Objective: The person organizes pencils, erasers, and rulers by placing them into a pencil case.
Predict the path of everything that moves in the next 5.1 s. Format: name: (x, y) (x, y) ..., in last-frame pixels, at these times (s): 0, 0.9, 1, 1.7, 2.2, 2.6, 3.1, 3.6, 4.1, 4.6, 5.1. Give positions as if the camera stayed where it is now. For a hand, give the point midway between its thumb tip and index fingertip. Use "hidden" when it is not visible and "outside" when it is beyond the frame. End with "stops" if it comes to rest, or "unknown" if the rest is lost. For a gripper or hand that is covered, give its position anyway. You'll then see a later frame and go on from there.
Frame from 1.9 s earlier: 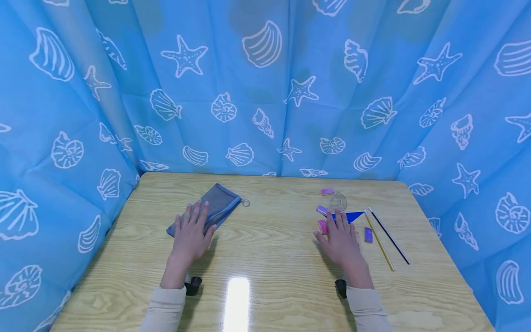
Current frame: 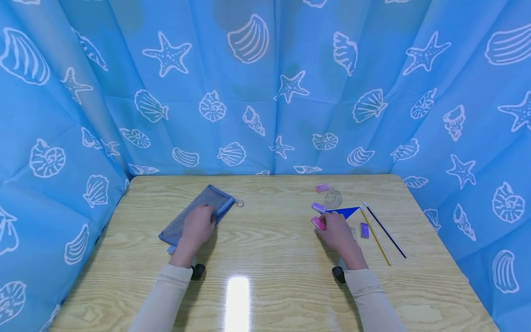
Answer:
blue mesh pencil case: (200, 212) (215, 222) (215, 223) (220, 225) (222, 224) (224, 226) (225, 225) (225, 224) (231, 225) stops
bright pink eraser: (318, 223) (317, 224) (317, 224) (316, 220) (306, 220) (298, 220) (291, 220) (280, 218) (266, 217) (257, 215) (250, 219)
left hand: (221, 214) (220, 207) (220, 208) (225, 212) (226, 212) (227, 214) (227, 214) (227, 213) (231, 214) stops
right hand: (319, 223) (320, 225) (320, 225) (317, 219) (307, 220) (300, 220) (294, 220) (283, 219) (270, 219) (261, 218) (256, 220)

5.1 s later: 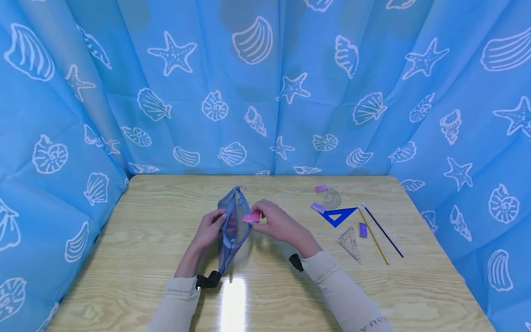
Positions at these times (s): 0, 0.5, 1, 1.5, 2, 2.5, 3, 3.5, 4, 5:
right hand: (257, 219) (254, 219) (252, 216) (263, 219) (275, 228) (293, 227) (308, 227) (318, 220) (322, 208) (319, 209)

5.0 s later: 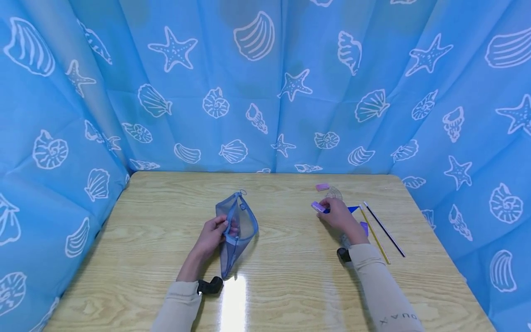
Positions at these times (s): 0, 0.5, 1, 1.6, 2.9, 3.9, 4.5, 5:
light purple eraser: (318, 207) (317, 208) (311, 208) (307, 209) (278, 211) (245, 215) hidden hidden
right hand: (320, 208) (321, 207) (315, 207) (311, 209) (284, 212) (252, 216) (244, 222) (242, 224)

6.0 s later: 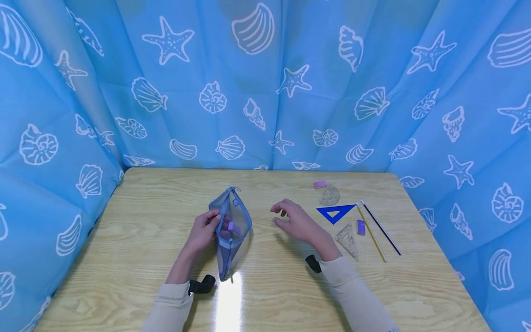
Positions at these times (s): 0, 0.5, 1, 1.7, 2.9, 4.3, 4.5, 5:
blue mesh pencil case: (231, 230) (227, 228) (223, 227) (218, 228) (217, 224) (227, 226) stops
left hand: (229, 213) (225, 210) (218, 206) (214, 209) (216, 209) (224, 210) (225, 211) (228, 214)
right hand: (276, 213) (296, 213) (310, 217) (323, 220) (344, 226) (343, 233) stops

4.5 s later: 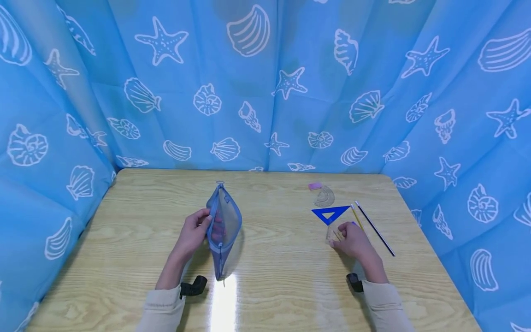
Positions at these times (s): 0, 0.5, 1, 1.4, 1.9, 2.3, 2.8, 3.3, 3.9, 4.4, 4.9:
clear triangle ruler: (335, 234) (334, 235) (333, 235) (329, 235) (325, 234) (322, 232) (316, 232) (310, 231) (296, 228) (280, 223) (260, 214)
right hand: (337, 234) (336, 232) (335, 234) (336, 233) (332, 229) (327, 226) (322, 222) (316, 219) (301, 216) (285, 213) (263, 204)

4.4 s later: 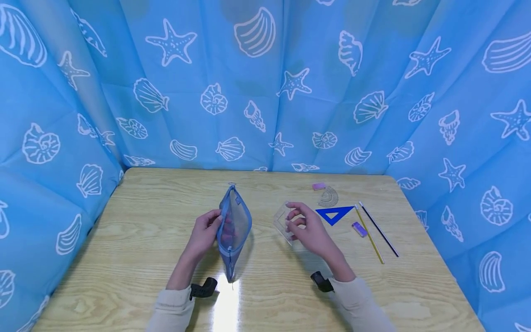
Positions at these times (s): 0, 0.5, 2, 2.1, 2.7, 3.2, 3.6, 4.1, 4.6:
clear triangle ruler: (285, 221) (265, 213) (245, 214) (245, 214) (242, 220) hidden hidden hidden hidden
left hand: (231, 213) (234, 212) stops
right hand: (289, 212) (268, 203) (255, 203) (255, 203) (253, 209) (268, 210) (283, 214) (305, 213) (325, 214)

